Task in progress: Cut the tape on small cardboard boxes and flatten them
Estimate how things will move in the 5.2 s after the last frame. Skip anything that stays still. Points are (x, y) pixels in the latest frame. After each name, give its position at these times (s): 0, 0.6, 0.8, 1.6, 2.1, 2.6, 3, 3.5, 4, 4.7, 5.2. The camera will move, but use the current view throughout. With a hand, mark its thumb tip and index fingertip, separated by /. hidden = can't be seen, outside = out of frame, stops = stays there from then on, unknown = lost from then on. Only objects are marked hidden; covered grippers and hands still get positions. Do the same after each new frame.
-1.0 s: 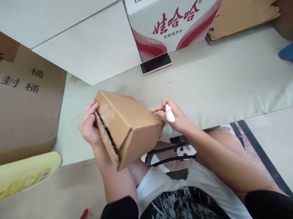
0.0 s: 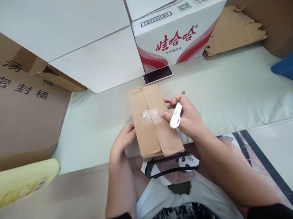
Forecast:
small brown cardboard box: (153, 123) (157, 126) (159, 126) (158, 128) (157, 128) (157, 127) (157, 128) (157, 128) (158, 128) (162, 130) (162, 130)
white utility knife: (176, 114) (213, 115) (200, 118) (195, 125) (196, 124) (195, 124) (192, 126) (186, 130) (193, 134) (193, 132) (204, 130)
left hand: (140, 123)/(139, 118) (145, 131)/(149, 117) (150, 132)/(145, 120) (150, 130)/(150, 121) (150, 130)/(149, 120) (150, 130)/(150, 121) (150, 130)/(151, 122) (150, 129)/(151, 123) (151, 130)/(153, 123) (159, 135)/(145, 113) (160, 136)/(146, 113)
right hand: (160, 116)/(173, 107) (194, 98)/(181, 104) (175, 109)/(167, 110) (162, 115)/(169, 122) (165, 114)/(166, 120) (164, 114)/(166, 120) (161, 116)/(166, 123) (160, 118)/(162, 123) (163, 119)/(168, 125) (163, 121)/(168, 124) (167, 118)/(174, 125)

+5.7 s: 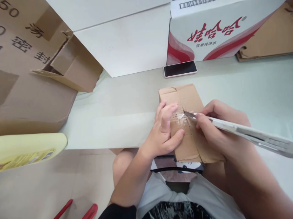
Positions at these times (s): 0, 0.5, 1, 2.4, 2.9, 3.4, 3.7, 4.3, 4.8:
small brown cardboard box: (187, 125) (188, 124) (192, 125) (171, 121) (166, 127) stops
white utility knife: (238, 130) (244, 129) (259, 136) (257, 119) (237, 122) (234, 122) stops
left hand: (182, 131)/(180, 105) (183, 133)/(181, 106) (200, 169)/(193, 115) (134, 104)/(133, 105) (133, 104)/(143, 105) unknown
right hand: (194, 115)/(201, 122) (198, 119)/(205, 130) (218, 114)/(221, 123) (239, 94)/(235, 95) (210, 99)/(209, 101) (208, 101)/(207, 102) stops

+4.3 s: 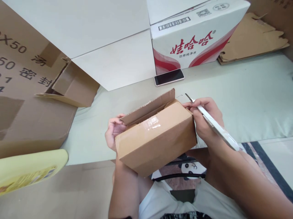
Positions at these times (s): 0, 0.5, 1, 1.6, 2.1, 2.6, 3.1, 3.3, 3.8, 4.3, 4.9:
left hand: (110, 122)/(120, 127) (113, 123)/(122, 133) (114, 123)/(124, 132) (117, 122)/(122, 131) (119, 121)/(123, 131) stops

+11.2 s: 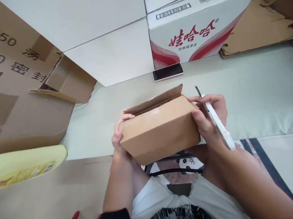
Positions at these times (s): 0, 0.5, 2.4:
small brown cardboard box: (160, 127) (163, 122) (162, 142)
white utility knife: (217, 120) (221, 118) (205, 121)
right hand: (189, 111)/(199, 104) (199, 103)/(202, 100) (185, 116)/(190, 109)

